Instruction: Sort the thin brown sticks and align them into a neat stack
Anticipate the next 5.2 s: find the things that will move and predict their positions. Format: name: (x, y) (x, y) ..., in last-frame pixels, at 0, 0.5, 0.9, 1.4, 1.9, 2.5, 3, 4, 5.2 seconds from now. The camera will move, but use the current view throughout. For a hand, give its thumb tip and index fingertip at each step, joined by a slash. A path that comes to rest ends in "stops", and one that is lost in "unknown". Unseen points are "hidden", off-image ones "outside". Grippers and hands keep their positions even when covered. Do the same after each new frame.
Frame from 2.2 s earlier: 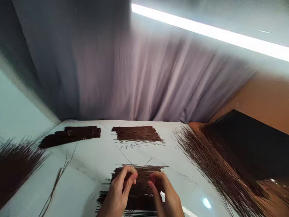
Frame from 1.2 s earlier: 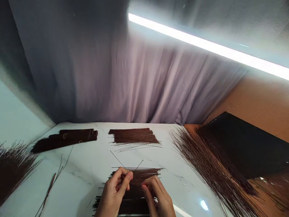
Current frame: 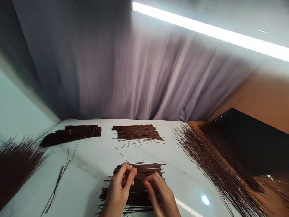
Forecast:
pair of thin brown sticks: (134, 168) (134, 168) (134, 168) (134, 168) (141, 185) (136, 176) (137, 178) (134, 181) (136, 173)
left hand: (137, 168)/(134, 178) (136, 168)/(134, 178) (137, 167)/(133, 178) (138, 168)/(135, 178) (147, 190)/(142, 203) (138, 177)/(134, 189) (139, 179)/(137, 191) (138, 177)/(133, 185) (134, 172)/(134, 181)
right hand: (148, 182)/(144, 188) (149, 181)/(145, 189) (147, 183)/(144, 188) (147, 183)/(145, 189) (149, 175)/(152, 183) (148, 171)/(144, 178) (148, 171)/(147, 178) (160, 167)/(157, 172) (128, 204)/(127, 195)

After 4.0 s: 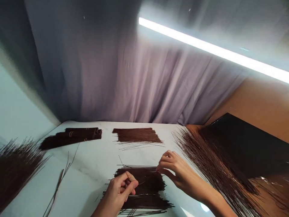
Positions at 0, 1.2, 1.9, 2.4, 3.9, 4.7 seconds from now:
pair of thin brown sticks: (136, 183) (139, 174) (220, 162) (216, 163) hidden hidden
left hand: (140, 178)/(136, 186) (137, 172)/(137, 182) (131, 200)/(141, 204) (138, 188)/(144, 185) (143, 173)/(147, 176) (133, 179)/(142, 173)
right hand: (162, 168)/(159, 173) (131, 205)/(130, 196) (221, 164)/(218, 161) (219, 166)/(217, 163) (150, 165)/(148, 167) (145, 151)/(145, 147)

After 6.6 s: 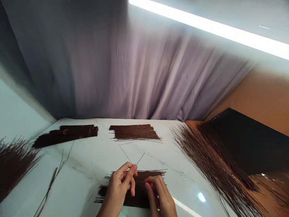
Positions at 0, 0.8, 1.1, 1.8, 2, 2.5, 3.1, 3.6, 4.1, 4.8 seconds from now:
thin brown stick: (137, 164) (141, 172) (145, 180) (139, 175) (142, 187) (134, 173) (133, 174) (132, 171) (129, 170) (209, 157)
thin brown stick: (133, 166) (136, 171) (141, 176) (135, 174) (137, 181) (130, 173) (126, 173) (130, 169) (128, 166) (209, 157)
left hand: (137, 165)/(137, 178) (141, 172)/(140, 189) (146, 181)/(140, 202) (137, 173)/(134, 189) (142, 182)/(138, 202) (134, 169)/(134, 186) (132, 172)/(129, 183) (131, 170)/(128, 178) (129, 167)/(128, 176) (131, 180)/(133, 182)
right hand: (149, 184)/(145, 184) (152, 179)/(149, 186) (158, 179)/(154, 183) (149, 183)/(145, 188) (151, 166)/(149, 173) (150, 174)/(150, 182) (153, 161)/(152, 162) (145, 159)/(144, 162) (168, 160)/(163, 160) (209, 161)/(207, 160)

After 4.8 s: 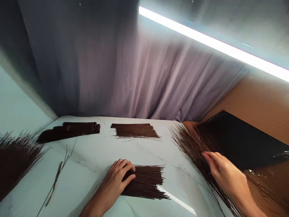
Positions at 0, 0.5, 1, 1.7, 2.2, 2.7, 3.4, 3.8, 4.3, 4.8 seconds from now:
thin brown stick: hidden hidden (135, 164) (129, 157) (131, 160) (130, 160) (137, 180) (137, 174) (135, 176) (133, 166)
thin brown stick: hidden hidden (138, 138) (135, 160) (133, 162) (133, 162) (135, 175) (135, 171) (133, 172) (131, 165)
left hand: (134, 173)/(135, 175) (131, 171)/(136, 172) (130, 163)/(131, 171) (129, 156)/(131, 165) (132, 159)/(132, 165) (131, 158)/(129, 166) (141, 178)/(135, 188) (136, 171)/(133, 181) (137, 172)/(132, 181) (132, 163)/(130, 174)
right hand: (204, 157)/(202, 156) (171, 146)/(169, 143) (139, 138)/(140, 140) (139, 163)/(136, 165) (137, 164)/(134, 166) (138, 166)/(136, 168) (140, 167)/(141, 172) (141, 174)/(140, 181) (140, 173)/(140, 180) (143, 173)/(139, 178)

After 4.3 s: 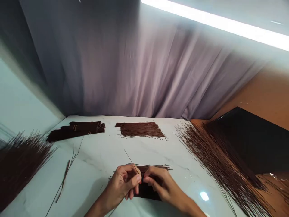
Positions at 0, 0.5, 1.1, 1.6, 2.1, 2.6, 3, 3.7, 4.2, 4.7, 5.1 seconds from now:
thin brown stick: (140, 177) (138, 167) (138, 166) (142, 176) (138, 165) (137, 164) (192, 162) hidden hidden hidden hidden
thin brown stick: (138, 173) (136, 166) (132, 167) (134, 168) (135, 164) (136, 162) (192, 162) hidden hidden hidden hidden
thin brown stick: hidden hidden hidden hidden hidden hidden hidden hidden (147, 137) (158, 137) (142, 161)
left hand: (142, 174)/(138, 183) (137, 164)/(135, 175) (141, 166)/(135, 172) (145, 174)/(140, 182) (138, 165)/(136, 172) (140, 162)/(139, 169) (143, 170)/(144, 167) (140, 169)/(142, 172) (140, 169)/(143, 174) (136, 165)/(140, 169) (140, 163)/(142, 168)
right hand: (146, 175)/(146, 182) (149, 175)/(145, 180) (155, 159)/(155, 167) (136, 167)/(129, 160) (149, 155)/(146, 160) (141, 188)/(138, 185) (191, 168)/(188, 165) (172, 143)/(171, 140) (147, 139)/(148, 135) (164, 138)/(161, 140) (156, 171)/(151, 171)

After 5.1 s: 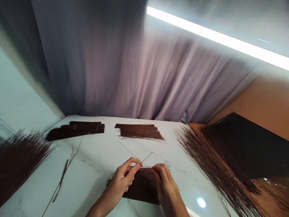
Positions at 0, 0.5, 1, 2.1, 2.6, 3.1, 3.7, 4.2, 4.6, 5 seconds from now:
thin brown stick: (140, 163) (137, 163) (137, 163) (140, 165) (144, 175) (143, 172) (142, 177) (141, 172) (144, 177) (141, 170)
thin brown stick: (141, 162) (135, 163) (136, 163) (137, 164) (141, 171) (140, 170) (137, 174) (136, 171) (139, 171) (139, 167)
left hand: (140, 164)/(141, 169) (138, 161)/(138, 170) (138, 161)/(139, 170) (143, 167)/(140, 180) (146, 172)/(144, 186) (144, 168)/(142, 180) (145, 173)/(142, 181) (143, 170)/(139, 178) (146, 175)/(141, 183) (143, 169)/(139, 176)
right hand: (155, 173)/(150, 172) (150, 173)/(144, 171) (150, 174)/(143, 171) (156, 177)/(151, 182) (154, 179)/(151, 185) (154, 177)/(151, 181) (162, 173)/(161, 181) (162, 165)/(163, 172) (142, 167)/(142, 164) (153, 161)/(148, 163)

